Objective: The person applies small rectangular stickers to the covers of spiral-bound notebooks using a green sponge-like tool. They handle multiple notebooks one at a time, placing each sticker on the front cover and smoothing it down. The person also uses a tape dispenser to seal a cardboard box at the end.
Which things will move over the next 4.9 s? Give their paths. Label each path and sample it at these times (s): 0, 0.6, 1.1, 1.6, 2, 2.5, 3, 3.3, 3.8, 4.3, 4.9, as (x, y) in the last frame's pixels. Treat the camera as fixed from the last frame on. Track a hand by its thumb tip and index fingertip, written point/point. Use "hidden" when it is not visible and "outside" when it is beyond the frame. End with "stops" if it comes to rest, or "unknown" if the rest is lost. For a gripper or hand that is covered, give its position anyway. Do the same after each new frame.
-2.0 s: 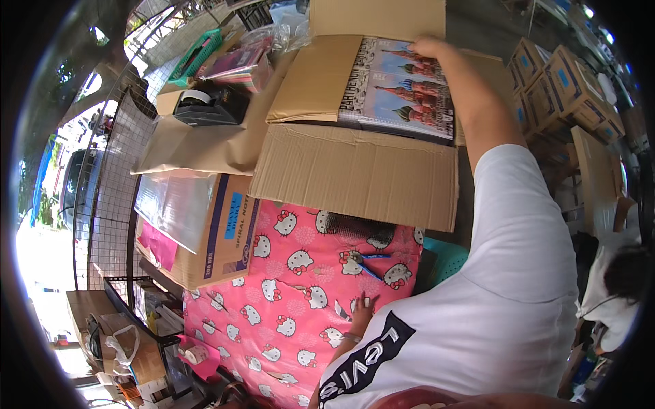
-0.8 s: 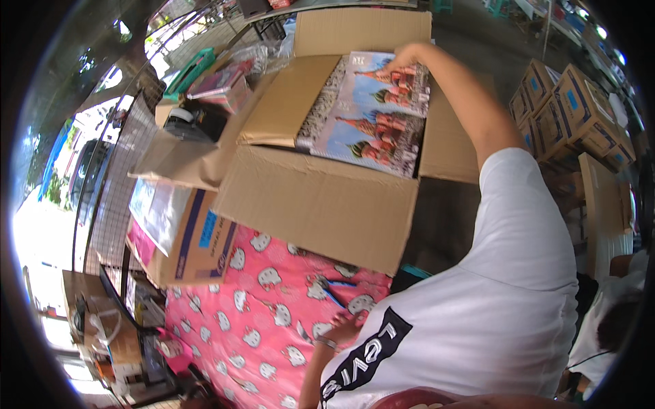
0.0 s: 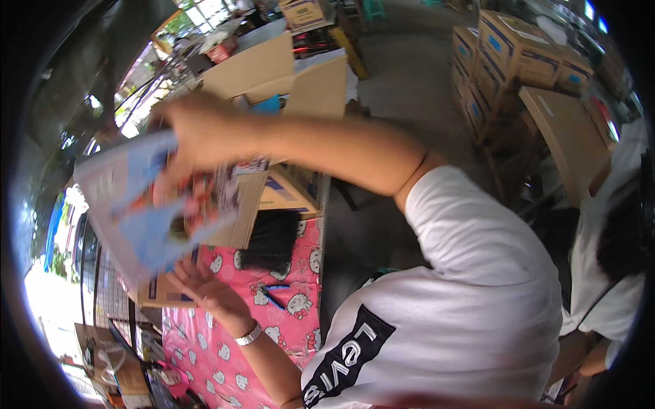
stack of unbound cathedral-cover notebooks: (159, 204) (248, 339) (270, 343) (267, 344) (280, 343) (289, 336) (238, 330) (253, 334) (265, 337) (233, 340) (278, 333)
left hand: (205, 300)/(173, 267) (255, 355)/(245, 352) (278, 352)/(272, 352) (248, 351)/(258, 343) (266, 338)/(264, 332) (276, 333)/(268, 324) (244, 336)/(221, 337) (233, 338)/(237, 341) (248, 355)/(258, 348) (241, 343)/(218, 346) (306, 333)/(283, 332)
right hand: (171, 201)/(165, 138) (261, 338)/(248, 315) (285, 342)/(262, 320) (263, 333)/(264, 327) (299, 338)/(291, 330) (271, 310)/(267, 298) (286, 300)/(282, 292) (260, 322)/(260, 307) (257, 319)/(253, 316) (264, 293)/(256, 290) (273, 311)/(280, 313)

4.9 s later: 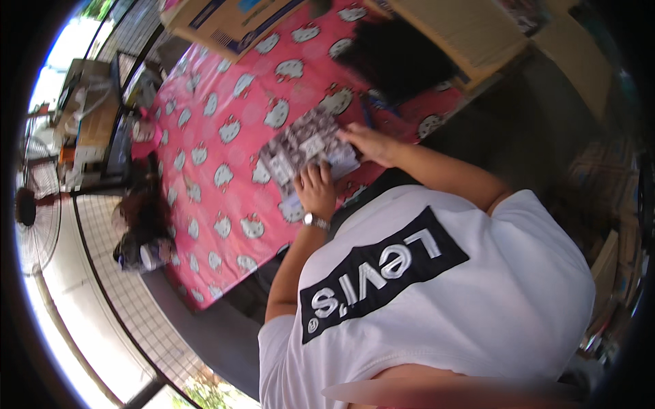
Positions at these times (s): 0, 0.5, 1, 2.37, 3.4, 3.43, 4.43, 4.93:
stack of unbound cathedral-cover notebooks: (307, 153) (316, 160) (317, 164) (347, 192) (347, 192) (347, 192) hidden hidden
stack of unbound cathedral-cover notebooks: outside outside outside outside (313, 157) (313, 157) (337, 164) (337, 164)
cathedral-cover notebook: hidden hidden hidden hidden hidden hidden (302, 159) (281, 157)
black spiral binding coil: hidden hidden hidden hidden hidden hidden (394, 37) (382, 66)
left hand: (340, 177)/(321, 159) (294, 179)/(284, 178) (294, 193)/(295, 196) (315, 128)/(345, 116) (296, 181)/(289, 172) (295, 181)/(288, 174) (330, 175)/(326, 163) (290, 158)/(283, 142)

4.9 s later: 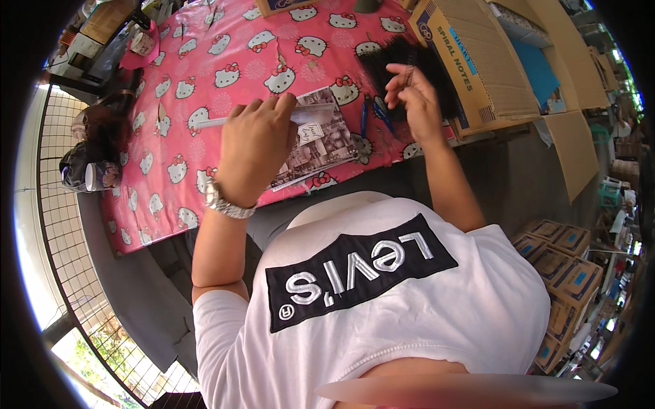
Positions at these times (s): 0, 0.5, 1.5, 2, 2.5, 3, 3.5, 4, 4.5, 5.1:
cathedral-cover notebook: (281, 118) (272, 105) (269, 121) (266, 121) (270, 126) (262, 121) (267, 116) (254, 129) (253, 137) (258, 138)
black spiral binding coil: (409, 82) (360, 96) (373, 89) (368, 103) hidden hidden hidden (375, 116) (373, 118) (371, 121)
curved green rubber pad: (368, 5) (368, 5) (368, 5) (368, 5) (368, 5) (368, 5) (368, 5) (368, 5) (359, 1) (309, 57)
left hand: (288, 122)/(291, 104) (295, 106)/(298, 84) (309, 117)/(308, 104) (311, 118)/(311, 105) (321, 124)/(331, 101) (329, 109)/(330, 92) (332, 110)/(334, 89) (316, 130)/(314, 112) (320, 147)/(318, 127) (311, 141)/(289, 125)
right hand: (402, 91)/(387, 71) (328, 114)/(335, 99) (352, 101)/(339, 91) (349, 112)/(339, 104) (361, 119)/(349, 96) (349, 108)/(344, 90) (356, 99)/(344, 80) (354, 10)/(353, 10) (355, 6)/outside (310, 70)/(309, 57)

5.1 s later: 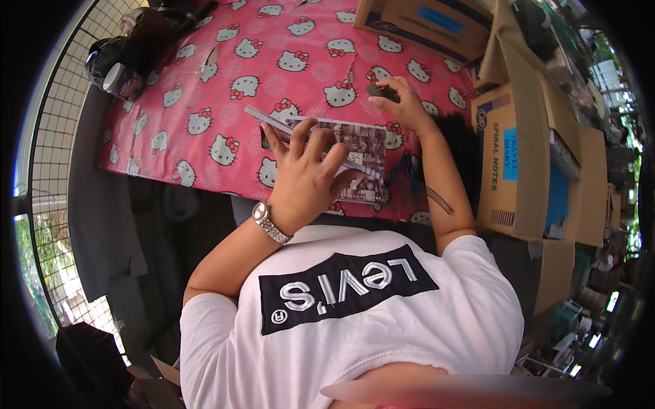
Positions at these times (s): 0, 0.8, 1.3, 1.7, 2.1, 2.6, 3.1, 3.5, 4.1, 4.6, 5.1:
cathedral-cover notebook: (307, 145) (305, 168) (315, 171) (314, 176) (318, 172) (337, 170) (335, 175) (327, 159) (317, 154) (319, 153) (321, 146)
black spiral binding coil: (414, 186) (398, 219) (389, 213) (379, 217) (373, 202) (366, 184) (352, 176) (323, 142) (312, 131) (320, 133) (315, 135)
curved green rubber pad: (383, 93) (369, 164) (358, 152) (349, 153) (345, 135) (331, 129) (319, 116) (370, 78) hidden hidden hidden
blue-handled pliers: (403, 169) (403, 169) (403, 169) (403, 169) (403, 169) hidden hidden hidden (395, 170) (407, 179) (265, 269)
left hand: (353, 175)/(344, 151) (317, 168)/(311, 140) (326, 172)/(322, 151) (323, 168)/(319, 143) (321, 159)/(317, 133) (302, 145)/(296, 124) (303, 141)/(298, 120) (293, 130)/(288, 115) (286, 141)/(279, 124) (281, 141)/(281, 137) (285, 147)/(283, 134)
right hand: (377, 105)/(381, 91) (385, 175)/(354, 153) (369, 171)/(347, 149) (362, 169)/(340, 141) (353, 149)/(333, 126) (362, 136)/(322, 118) (331, 129)/(311, 112) (366, 89)/(376, 81) (393, 164)/(406, 146) (406, 165)/(417, 151) (312, 205)/(309, 164)

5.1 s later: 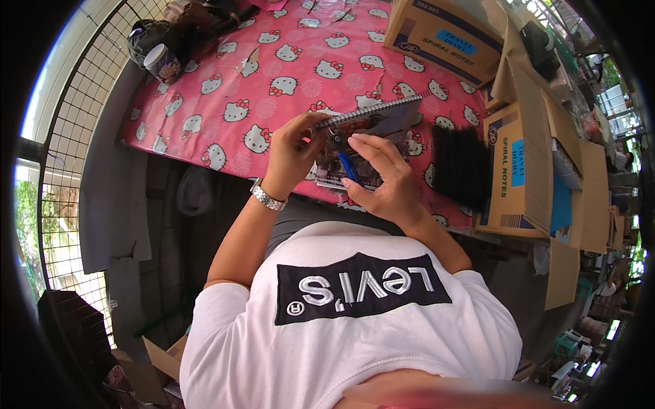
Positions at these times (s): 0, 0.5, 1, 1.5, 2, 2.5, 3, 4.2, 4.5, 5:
cathedral-cover notebook: (368, 123) (367, 122) (269, 114) (264, 134) stops
cathedral-cover notebook: hidden hidden (363, 153) (364, 152) (367, 146) (353, 120) (350, 116) (347, 123) (349, 120) (347, 118)
black spiral binding coil: (368, 109) (370, 112) (242, 105) (241, 130) stops
black spiral binding coil: hidden hidden hidden hidden (455, 147) (417, 149) (432, 154) (437, 148) (441, 143) (416, 172)
blue-handled pliers: (349, 167) (347, 167) (430, 155) (425, 179) stops
left hand: (327, 131)/(326, 120) (314, 139)/(327, 116) (232, 136)/(228, 129) (357, 180)/(365, 161) (364, 160)/(374, 150) (388, 133)/(399, 124) (380, 139)/(389, 131) (391, 152)/(408, 141) (394, 146)/(406, 136) (373, 139)/(379, 124)
right hand: (349, 181)/(353, 142) (353, 173)/(342, 150) (438, 156)/(431, 146) (431, 157)/(441, 152) (456, 143)/(447, 141) (411, 163)/(414, 138) (417, 154)/(414, 142) (420, 158)/(426, 144) (417, 152)/(425, 137) (411, 100)/(418, 95)

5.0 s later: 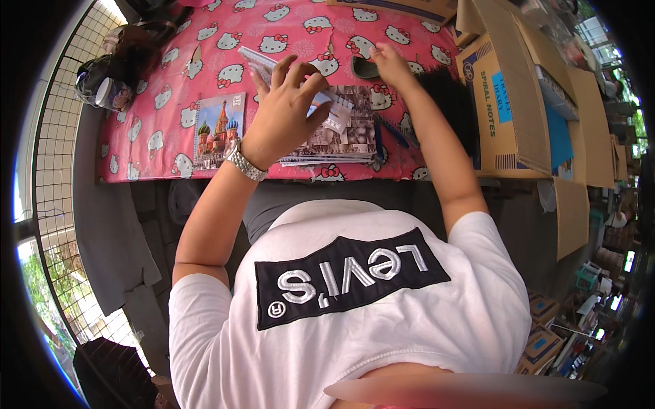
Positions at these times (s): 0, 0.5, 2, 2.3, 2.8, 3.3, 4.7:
cathedral-cover notebook: (295, 90) (308, 98) (315, 102) (322, 102) (328, 103) (334, 109) (320, 72)
black spiral binding coil: (379, 128) (399, 137) (387, 121) (383, 116) (366, 106) (360, 101) (316, 48)
curved green rubber pad: (364, 67) (386, 81) (351, 87) (341, 77) (330, 76) (334, 63) hidden
left hand: (321, 105)/(323, 87) (344, 128)/(340, 109) (317, 106)/(313, 86) (315, 102)/(313, 81) (288, 86)/(281, 68) (297, 89)/(287, 74) (280, 75)/(272, 75)
right hand: (362, 52)/(370, 45) (392, 76)/(359, 61) (381, 91)/(341, 78) (382, 87)/(338, 68) (359, 82)/(321, 64) (333, 77)/(305, 65) (376, 132)/(385, 114)

